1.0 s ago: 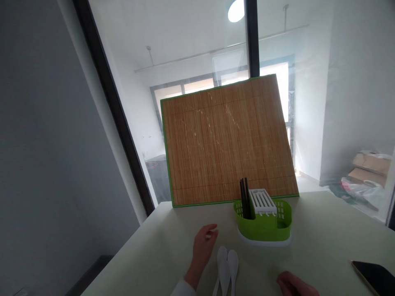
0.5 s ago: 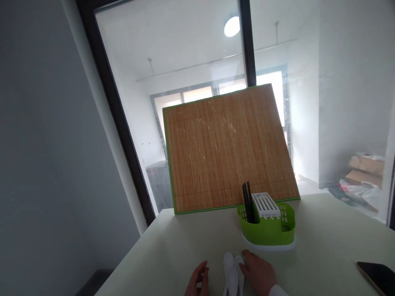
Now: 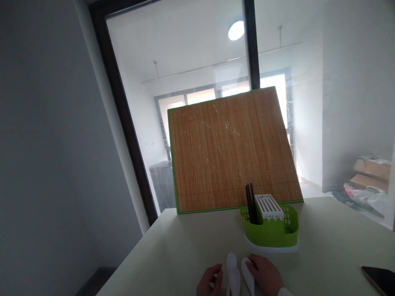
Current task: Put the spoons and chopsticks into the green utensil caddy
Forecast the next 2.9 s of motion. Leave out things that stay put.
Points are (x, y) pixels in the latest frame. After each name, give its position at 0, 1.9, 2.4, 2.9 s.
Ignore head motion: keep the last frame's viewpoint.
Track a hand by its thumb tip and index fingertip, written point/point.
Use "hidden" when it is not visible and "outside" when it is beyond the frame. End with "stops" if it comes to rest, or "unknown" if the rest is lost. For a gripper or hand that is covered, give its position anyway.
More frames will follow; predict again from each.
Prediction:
white plastic spoon: (248, 272) (246, 208) stops
left hand: (222, 269)/(223, 267) (243, 205)/(243, 206) (242, 206)/(241, 207) (228, 211)/(226, 208)

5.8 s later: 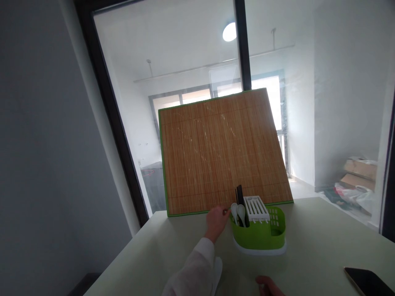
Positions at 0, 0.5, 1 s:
white plastic spoon: (217, 271) (219, 275) (246, 270)
left hand: (229, 212)/(227, 213) (218, 271)/(216, 267) (242, 256)/(243, 264)

